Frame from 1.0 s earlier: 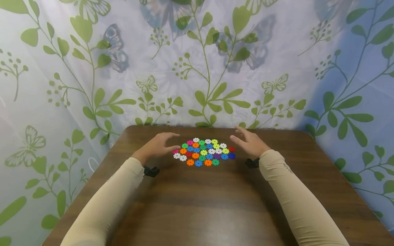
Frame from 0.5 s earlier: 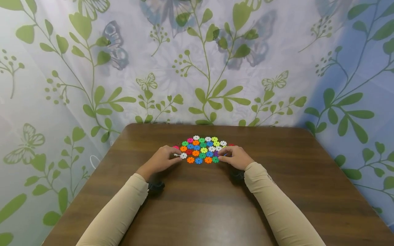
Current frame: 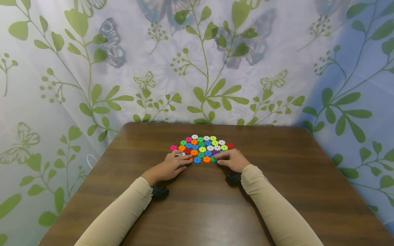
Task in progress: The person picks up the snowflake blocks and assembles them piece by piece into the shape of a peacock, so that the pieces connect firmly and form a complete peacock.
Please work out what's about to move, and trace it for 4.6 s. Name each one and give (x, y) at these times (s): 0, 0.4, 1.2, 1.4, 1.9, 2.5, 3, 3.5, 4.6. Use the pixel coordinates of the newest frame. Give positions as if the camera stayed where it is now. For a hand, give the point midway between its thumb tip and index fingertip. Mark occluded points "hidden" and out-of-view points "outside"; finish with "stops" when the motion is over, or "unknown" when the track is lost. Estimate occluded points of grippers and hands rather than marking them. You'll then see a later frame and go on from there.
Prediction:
orange snowflake block: (190, 160) (189, 162) (192, 161) (196, 158) (204, 158) (204, 158) (203, 158) (196, 152) (194, 152)
green snowflake block: (214, 159) (214, 159) (219, 159) (218, 155) (211, 158) (208, 158) (207, 158) (201, 154) (200, 154)
left hand: (192, 166) (192, 166) (195, 162) (199, 159) (207, 158) (207, 159) (208, 158) (200, 152) (197, 151)
right hand: (219, 160) (218, 160) (218, 160) (217, 156) (214, 155) (211, 157) (211, 157) (217, 154) (213, 160)

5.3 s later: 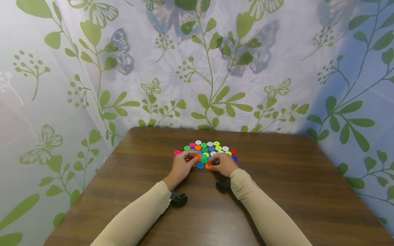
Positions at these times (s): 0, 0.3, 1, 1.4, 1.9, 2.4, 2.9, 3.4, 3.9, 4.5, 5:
orange snowflake block: (209, 165) (210, 166) (211, 166) (211, 167) (214, 163) (208, 158) (206, 159) (205, 160) (205, 159) stops
right hand: (211, 166) (212, 166) (211, 169) (211, 168) (214, 164) (212, 158) (210, 160) (209, 162) (210, 160) (226, 152) (234, 157)

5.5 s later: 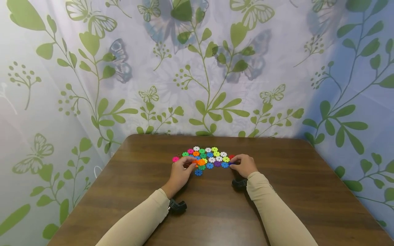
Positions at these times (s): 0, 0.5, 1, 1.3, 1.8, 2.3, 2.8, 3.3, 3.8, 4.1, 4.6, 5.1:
orange snowflake block: (201, 163) (202, 164) (203, 165) (202, 165) (203, 168) stops
dark blue snowflake block: (231, 163) (231, 159) (224, 158) (216, 160) (208, 164) (207, 165) (207, 166) (205, 165) stops
right hand: (233, 165) (232, 160) (227, 159) (220, 160) (212, 164) (210, 166) (209, 167) (208, 166) (215, 160) (224, 156) (230, 163) (227, 167)

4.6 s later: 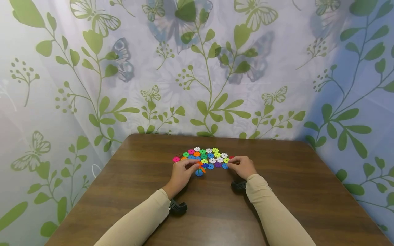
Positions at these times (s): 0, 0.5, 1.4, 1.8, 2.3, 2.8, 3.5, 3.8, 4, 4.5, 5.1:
light blue snowflake block: (225, 165) (224, 166) (220, 166) (212, 164) (208, 167) (207, 168) (206, 168) (206, 166) stops
right hand: (231, 164) (228, 168) (223, 166) (217, 164) (212, 167) (211, 168) (209, 168) (209, 166) (210, 166) (210, 166) (234, 155)

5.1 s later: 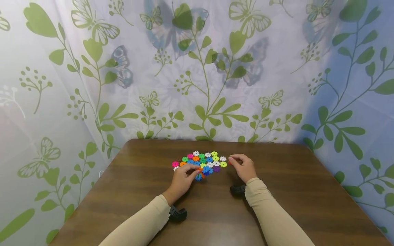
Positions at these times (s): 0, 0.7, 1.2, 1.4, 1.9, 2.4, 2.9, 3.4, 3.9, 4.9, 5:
orange snowflake block: (201, 169) (200, 170) (200, 170) (200, 170) (200, 170) (201, 171) (201, 172) (201, 172) (197, 168) (194, 163) (194, 164)
orange snowflake block: (203, 176) (203, 176) (203, 176) (203, 176) hidden hidden hidden hidden hidden (200, 163) (200, 163)
dark blue snowflake block: (206, 173) (207, 173) (206, 174) (206, 174) (205, 174) (205, 175) (205, 177) (204, 172) (203, 167) (198, 159) (197, 160)
red snowflake block: (231, 162) (232, 163) (232, 167) (230, 165) (213, 164) (207, 169) (206, 170) (206, 171) (198, 164) (191, 161) (191, 161)
left hand: (203, 171) (203, 170) (203, 171) (203, 171) (203, 170) (204, 172) (204, 173) (204, 173) (200, 166) (196, 164) (196, 165)
right hand: (232, 158) (236, 165) (234, 168) (231, 167) (216, 165) (209, 170) (208, 171) (206, 171) (216, 160) (228, 157) (226, 157)

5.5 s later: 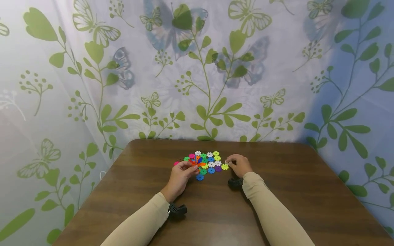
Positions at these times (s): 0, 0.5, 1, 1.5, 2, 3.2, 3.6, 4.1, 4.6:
white snowflake block: (228, 161) (232, 163) (213, 168) (208, 169) (208, 169) (207, 170) (207, 171) stops
right hand: (230, 164) (233, 163) (216, 167) (211, 169) (211, 169) (210, 170) (210, 171) (213, 167) (226, 166)

